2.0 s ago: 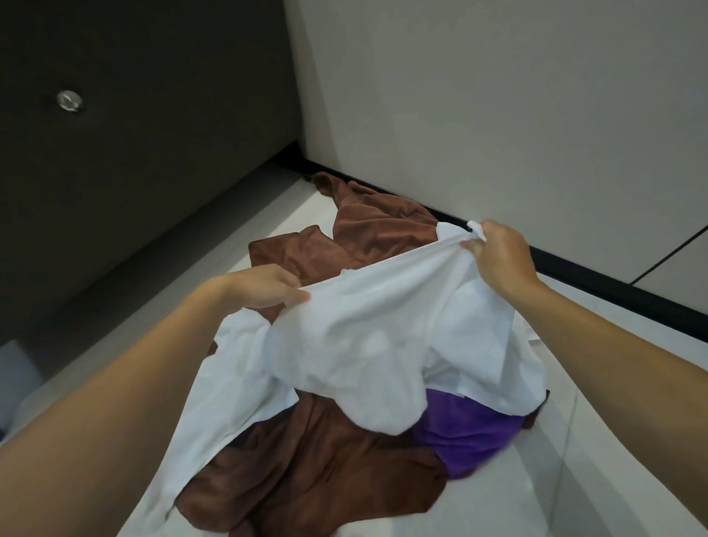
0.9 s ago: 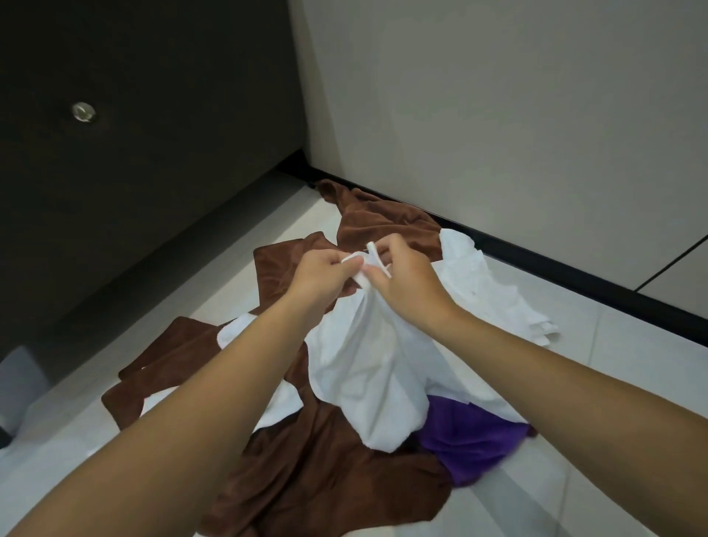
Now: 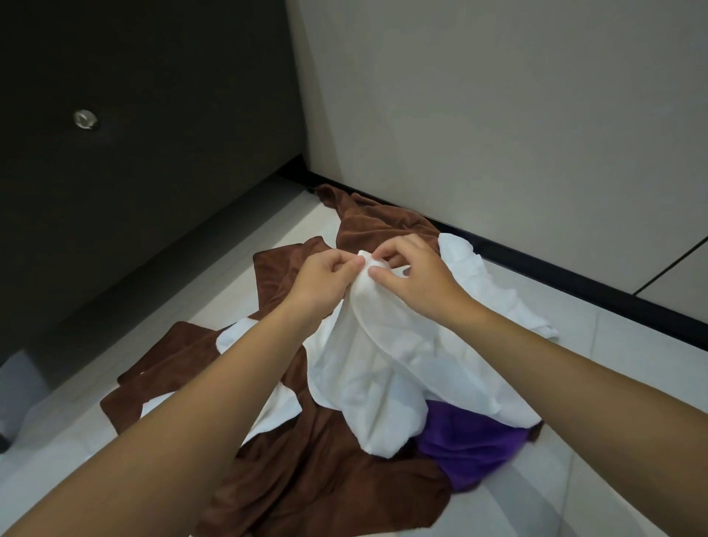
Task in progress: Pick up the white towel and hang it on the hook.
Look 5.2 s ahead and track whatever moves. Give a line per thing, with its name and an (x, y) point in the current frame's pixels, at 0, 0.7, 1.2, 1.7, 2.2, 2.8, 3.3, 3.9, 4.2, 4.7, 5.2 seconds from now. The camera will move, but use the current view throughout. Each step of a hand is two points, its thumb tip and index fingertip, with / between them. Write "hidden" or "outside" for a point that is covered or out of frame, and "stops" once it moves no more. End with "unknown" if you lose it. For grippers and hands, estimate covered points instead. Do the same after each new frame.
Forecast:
white towel: (376, 354) (378, 350) (290, 311) (334, 284) (370, 317) (358, 299) (325, 272) (316, 251) (344, 251) (353, 138) hidden
left hand: (362, 254)/(367, 265) (357, 236)/(359, 252) (201, 156)/(212, 172) (190, 173)/(201, 186) (334, 205)/(333, 193) (350, 184)/(341, 202) (289, 132)/(291, 154) (206, 164)/(216, 169) (209, 183)/(218, 185) (181, 29)/(194, 42) unknown
right hand: (369, 270)/(372, 259) (368, 272)/(385, 277) (416, 313)/(433, 314) (470, 213)/(482, 214) (422, 215)/(409, 212) (386, 280)/(390, 274) (364, 298)/(354, 311) (434, 246)/(429, 241) (487, 215)/(482, 209) (543, 79)/(552, 72) unknown

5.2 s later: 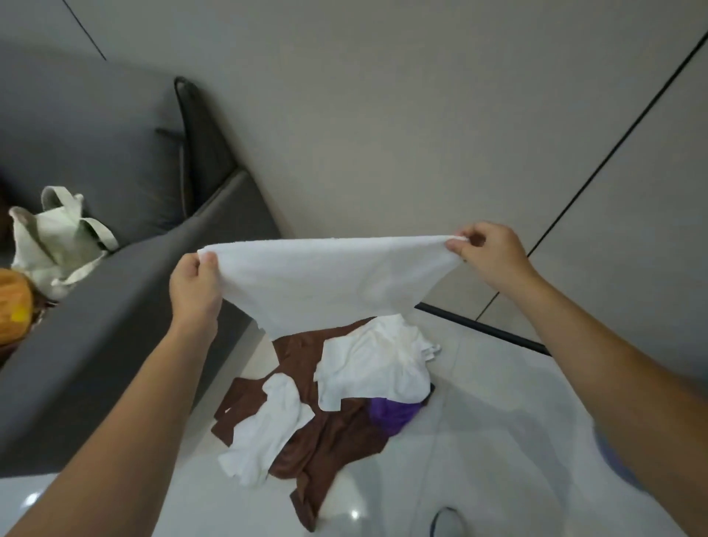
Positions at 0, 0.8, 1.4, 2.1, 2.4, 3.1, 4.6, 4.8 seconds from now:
white towel: (330, 279) (475, 272) hidden hidden hidden hidden hidden hidden
left hand: (205, 250)/(217, 262) (254, 65)/(255, 110) unknown
right hand: (448, 242)/(454, 245) outside unknown

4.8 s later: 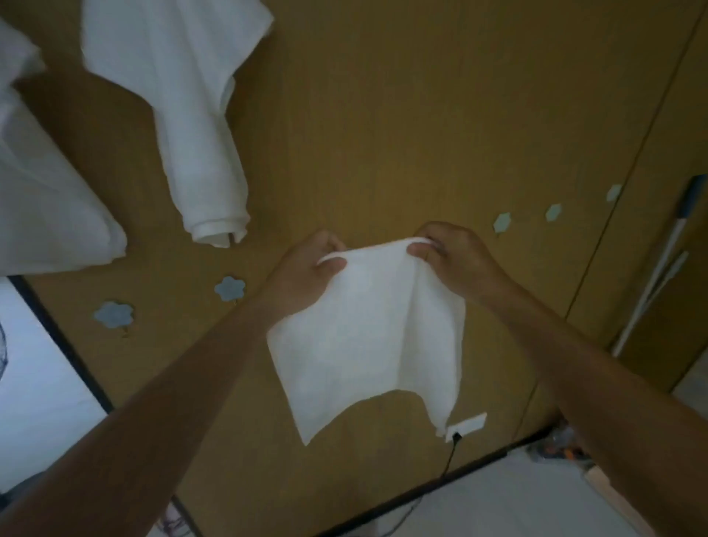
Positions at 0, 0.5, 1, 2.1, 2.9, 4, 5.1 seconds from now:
white towel: (371, 323) (418, 223) (384, 151) (363, 78) (373, 94) (401, 87) hidden
left hand: (342, 255)/(345, 253) (351, 116)/(375, 119) outside outside outside (381, 298)/(340, 261) unknown
right hand: (410, 248)/(415, 253) (411, 112)/(407, 109) outside outside outside (415, 272)/(407, 224) unknown

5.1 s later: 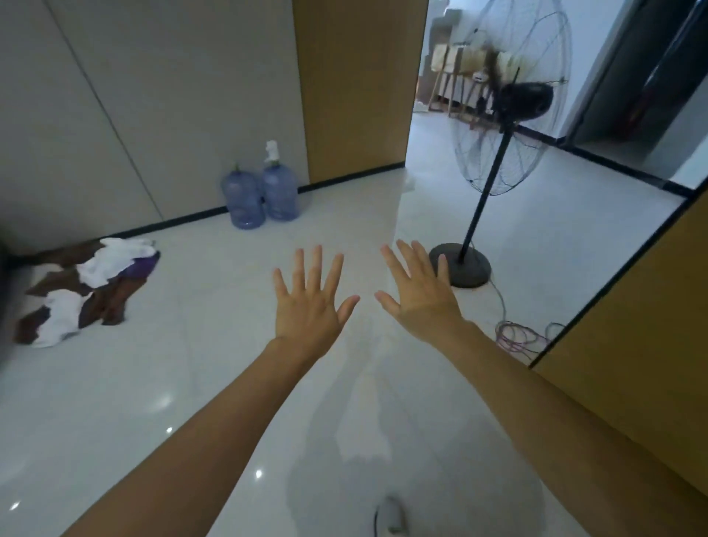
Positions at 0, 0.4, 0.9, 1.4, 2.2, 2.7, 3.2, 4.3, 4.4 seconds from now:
white towel: (61, 316) (61, 316) (61, 316) (61, 316) (61, 316) (61, 316) (61, 316) (61, 280) (63, 280)
left hand: (357, 293)/(337, 248) (204, 251)/(180, 222) (118, 212)/(88, 199) (53, 188)/(30, 183) (21, 188)/(2, 190) (35, 233)/(20, 236) (85, 291)/(81, 293) (46, 256)/(51, 261) (49, 255)/(54, 259)
right hand: (377, 287)/(386, 239) (226, 249)/(225, 213) (134, 206)/(126, 177) (71, 178)/(61, 157) (38, 184)/(27, 175) (42, 229)/(30, 224) (89, 285)/(79, 285) (52, 254)/(54, 256) (54, 255)/(57, 259)

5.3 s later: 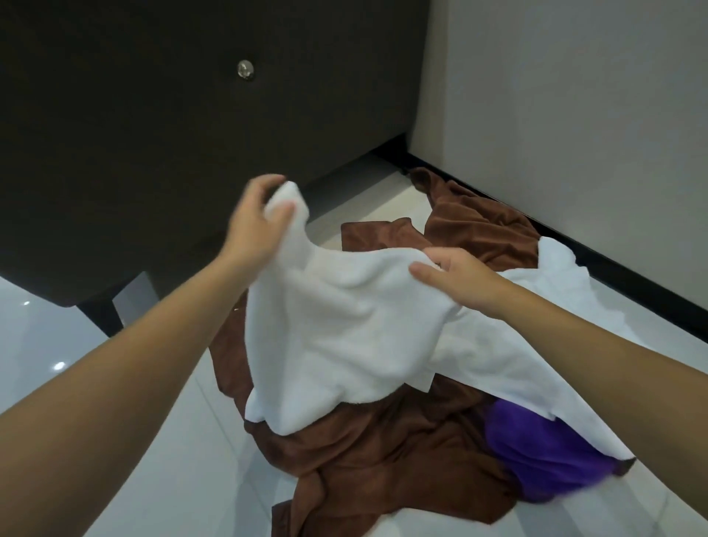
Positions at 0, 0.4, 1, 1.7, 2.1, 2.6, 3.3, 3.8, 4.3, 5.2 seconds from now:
white towel: (332, 327) (344, 344) (343, 307) (364, 320) (365, 324) (364, 326) (334, 297) (346, 279) (368, 272) (356, 290)
left hand: (290, 199)/(283, 175) (387, 265)/(379, 279) (228, 210)/(217, 218) (368, 239)/(376, 249) (382, 245)/(396, 257) (389, 253)/(397, 254) (304, 153)/(320, 166) (231, 184)/(244, 187) (240, 208)/(245, 211) (377, 186)/(365, 201)
right hand: (407, 264)/(411, 279) (385, 259)/(402, 271) (455, 285)/(474, 297) (395, 266)/(385, 245) (381, 249)/(390, 246) (383, 250)/(388, 247) (387, 311)/(409, 314) (481, 246)/(498, 252) (508, 193)/(506, 200) (384, 255)/(383, 250)

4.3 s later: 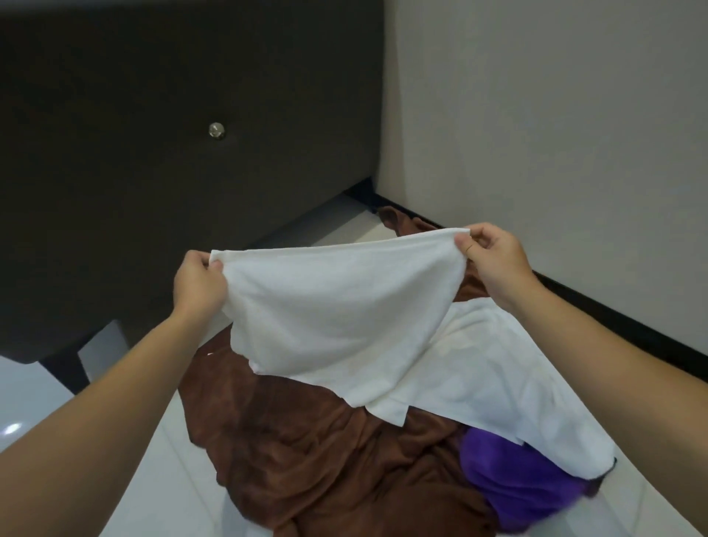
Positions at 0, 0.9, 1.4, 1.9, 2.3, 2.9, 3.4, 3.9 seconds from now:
white towel: (337, 310) (323, 329) (306, 313) (296, 326) (295, 345) (290, 324) (300, 319) (342, 220)
left hand: (211, 256)/(216, 258) (336, 234)/(327, 247) (237, 191)/(242, 199) (189, 222)/(192, 229) (298, 254)/(295, 264) (238, 217)/(247, 223) (198, 226)/(202, 232) (189, 154)/(188, 165)
right hand: (456, 234)/(454, 240) (347, 296)/(347, 290) (383, 300)/(391, 302) (439, 295)/(432, 302) (344, 304)/(343, 283) (348, 331)/(359, 331) (389, 294)/(399, 306) (487, 181)/(475, 192)

